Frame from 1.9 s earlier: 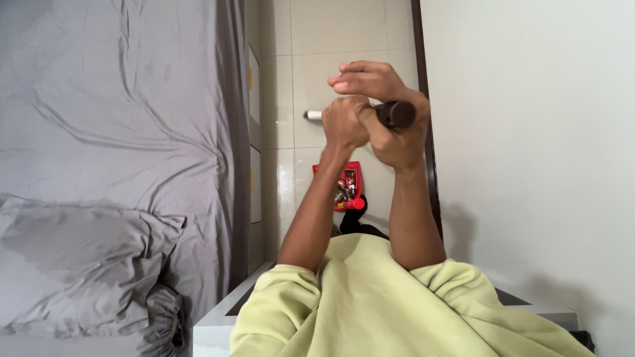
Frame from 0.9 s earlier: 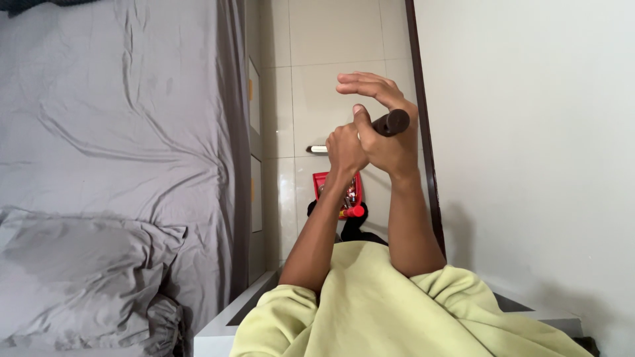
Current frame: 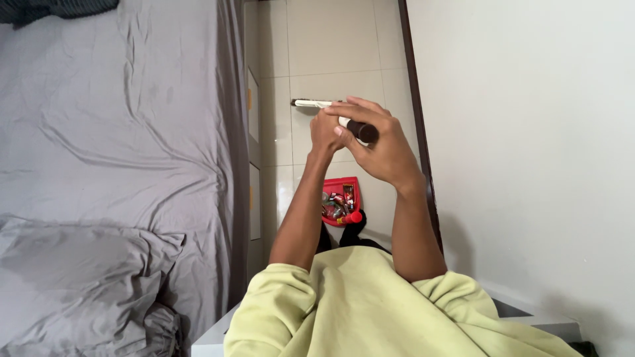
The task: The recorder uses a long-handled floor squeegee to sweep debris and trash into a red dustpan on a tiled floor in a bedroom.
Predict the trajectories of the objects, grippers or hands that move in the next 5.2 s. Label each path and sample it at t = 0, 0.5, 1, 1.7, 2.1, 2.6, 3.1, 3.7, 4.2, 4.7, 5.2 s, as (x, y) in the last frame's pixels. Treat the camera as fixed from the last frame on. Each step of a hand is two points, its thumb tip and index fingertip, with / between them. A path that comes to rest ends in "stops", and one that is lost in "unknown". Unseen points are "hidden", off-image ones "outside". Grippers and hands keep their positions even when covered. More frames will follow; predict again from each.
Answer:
long-handled white and brown broom: (343, 121) (350, 132) (361, 140) (341, 125) (351, 131) (356, 137) (349, 124) (346, 127) (358, 145) (346, 134) (342, 130)
left hand: (354, 118)/(346, 114) (367, 129)/(355, 134) (376, 138)/(368, 145) (358, 127)/(351, 123) (367, 127)/(357, 130) (371, 136)/(364, 142) (359, 118)/(353, 117) (357, 126)/(346, 130) (372, 141)/(366, 147) (358, 121)/(346, 124) (358, 124)/(349, 125)
right hand: (334, 131)/(327, 113) (341, 110)/(330, 98) (352, 95)/(346, 87) (341, 129)/(323, 119) (355, 112)/(336, 99) (353, 104)/(332, 96) (345, 122)/(323, 117) (344, 118)/(323, 115) (360, 116)/(340, 112) (343, 137)/(322, 139) (342, 127)/(323, 129)

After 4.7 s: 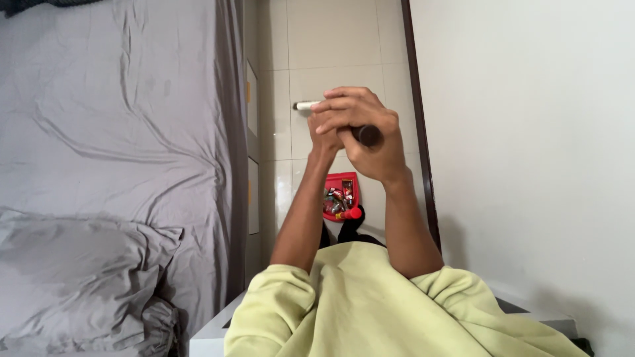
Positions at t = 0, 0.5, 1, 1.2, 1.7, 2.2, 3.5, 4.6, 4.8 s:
long-handled white and brown broom: (347, 127) (343, 122) (350, 130) (351, 135) (339, 123) (347, 127) (339, 116) (349, 101) (349, 104)
left hand: (360, 113)/(347, 117) (359, 117)/(350, 118) (366, 131)/(356, 140) (365, 131)/(356, 138) (357, 115)/(351, 113) (367, 125)/(360, 124) (359, 114)/(354, 110) (357, 106)/(349, 120) (357, 108)/(352, 122)
right hand: (344, 130)/(323, 132) (343, 119)/(324, 121) (355, 99)/(329, 87) (356, 108)/(334, 108) (336, 123)/(315, 125) (356, 112)/(327, 106) (337, 114)/(315, 109) (351, 30)/(360, 58) (351, 33)/(362, 58)

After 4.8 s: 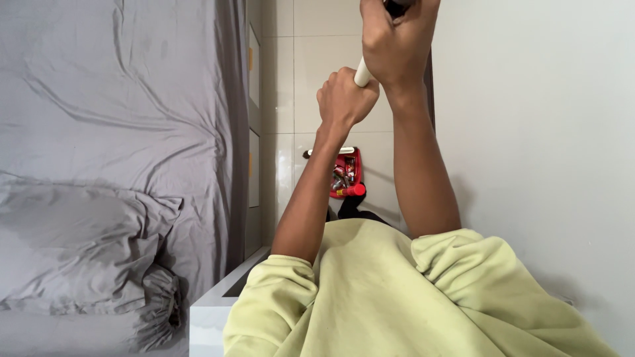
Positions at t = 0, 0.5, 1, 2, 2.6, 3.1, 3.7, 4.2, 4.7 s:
long-handled white and brown broom: (362, 75) (376, 81) (355, 79) (357, 85) (375, 97) (362, 81) (360, 104) (364, 110) (357, 94)
left hand: (368, 81)/(362, 96) (378, 85)/(373, 100) (373, 79)/(366, 73) (371, 86)/(362, 99) (381, 97)/(377, 108) (378, 74)/(374, 71) (372, 97)/(366, 102) (380, 102)/(371, 111) (369, 85)/(358, 94)
right hand: outside/(381, 22) (396, 19)/(412, 31) (357, 75)/(332, 72) (365, 30)/(332, 12) (392, 46)/(366, 40) (368, 84)/(339, 79) (361, 93)/(338, 77) (367, 62)/(364, 48) (355, 85)/(337, 69)

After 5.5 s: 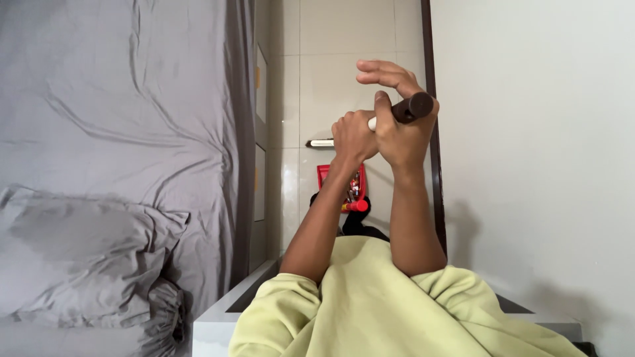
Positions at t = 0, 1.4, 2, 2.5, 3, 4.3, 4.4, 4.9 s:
long-handled white and brown broom: (373, 124) (358, 108) (358, 106) (366, 113) (362, 111) (354, 118) (356, 123) (350, 122)
left hand: (390, 123)/(383, 122) (373, 101)/(361, 110) (372, 109)/(364, 106) (383, 114)/(375, 113) (382, 110)/(373, 118) (370, 118)/(363, 118) (372, 118)/(363, 121) (370, 127)/(357, 128)
right hand: (382, 98)/(363, 79) (348, 95)/(339, 64) (361, 99)/(340, 88) (371, 89)/(346, 71) (367, 75)/(340, 58) (359, 113)/(337, 98) (360, 108)/(340, 91) (342, 68)/(320, 55)

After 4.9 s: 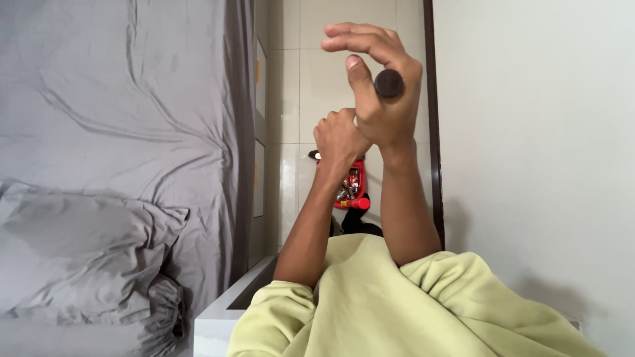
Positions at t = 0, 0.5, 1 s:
long-handled white and brown broom: (357, 120) (366, 124) (350, 94)
left hand: (376, 124)/(362, 125) (387, 118)/(379, 114) (367, 99)/(360, 89)
right hand: (354, 65)/(332, 50) (372, 112)/(353, 113) (347, 96)/(335, 87)

